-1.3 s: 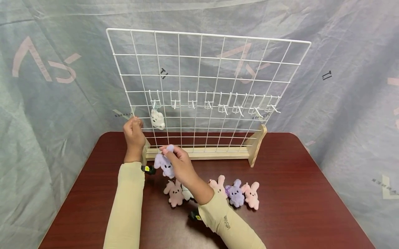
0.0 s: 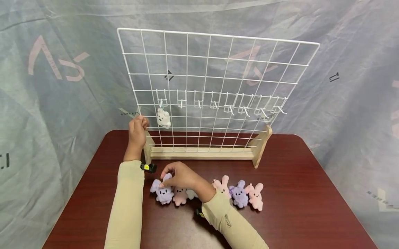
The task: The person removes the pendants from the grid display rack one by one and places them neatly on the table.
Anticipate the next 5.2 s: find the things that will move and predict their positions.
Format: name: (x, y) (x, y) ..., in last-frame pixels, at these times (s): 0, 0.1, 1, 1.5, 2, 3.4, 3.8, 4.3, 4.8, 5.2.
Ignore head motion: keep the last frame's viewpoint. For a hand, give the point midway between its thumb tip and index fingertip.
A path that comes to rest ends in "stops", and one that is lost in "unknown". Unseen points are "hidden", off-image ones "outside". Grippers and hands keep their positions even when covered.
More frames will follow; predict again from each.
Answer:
small white plush pendant: (164, 118) (164, 118) (164, 118) (164, 118) (164, 118) (161, 123) (158, 126) (159, 127) (157, 133) (153, 145)
right hand: (161, 183) (161, 184) (159, 184) (162, 149) (168, 131) (160, 118) (159, 118) (159, 118) (157, 129) (151, 143)

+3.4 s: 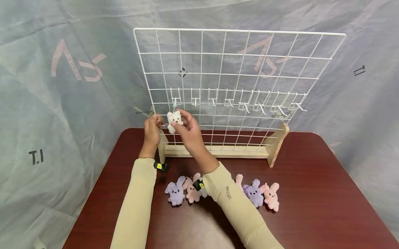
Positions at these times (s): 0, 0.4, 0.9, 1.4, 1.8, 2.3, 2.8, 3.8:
small white plush pendant: (175, 121) (173, 125) (173, 126) (172, 131) (167, 144) (163, 171) (160, 188) (167, 193)
right hand: (174, 116) (173, 117) (174, 117) (171, 127) (166, 141) (161, 169) (158, 187) (165, 188)

